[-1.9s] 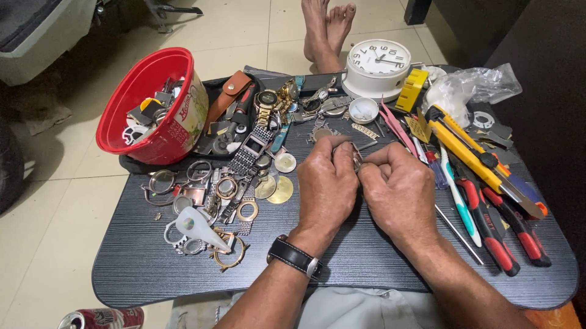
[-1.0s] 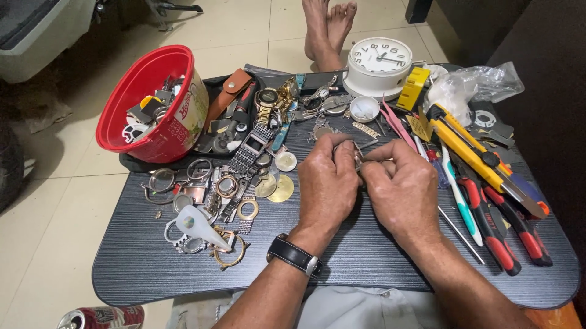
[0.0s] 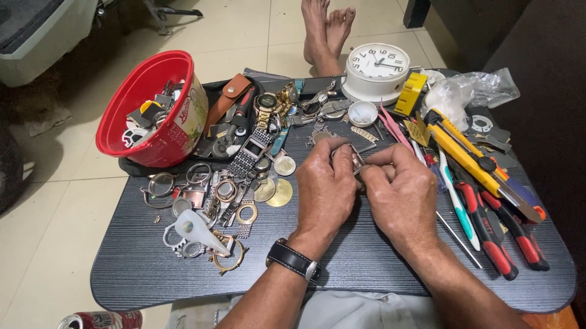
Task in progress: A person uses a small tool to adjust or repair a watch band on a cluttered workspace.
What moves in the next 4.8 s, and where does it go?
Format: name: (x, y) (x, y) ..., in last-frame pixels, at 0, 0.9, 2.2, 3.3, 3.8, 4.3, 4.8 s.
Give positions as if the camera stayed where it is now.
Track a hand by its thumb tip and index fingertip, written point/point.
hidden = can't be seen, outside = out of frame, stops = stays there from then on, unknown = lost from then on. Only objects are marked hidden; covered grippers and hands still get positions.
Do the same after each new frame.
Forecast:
left hand: (341, 149)/(347, 143) (340, 150)/(346, 144) (342, 152)/(346, 149) (345, 150)/(354, 156) stops

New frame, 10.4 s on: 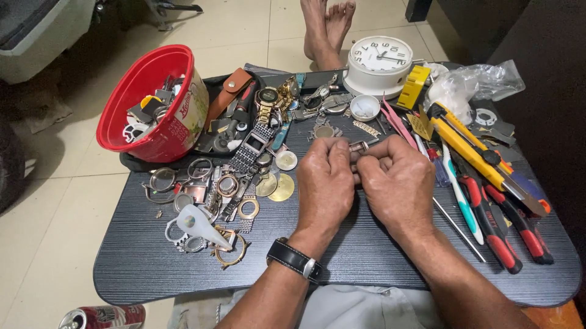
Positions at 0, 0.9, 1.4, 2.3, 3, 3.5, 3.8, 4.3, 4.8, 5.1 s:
left hand: (338, 143)/(350, 145) (343, 146)/(354, 149) (344, 144)/(354, 149) (348, 144)/(353, 148) (349, 150)/(362, 141) stops

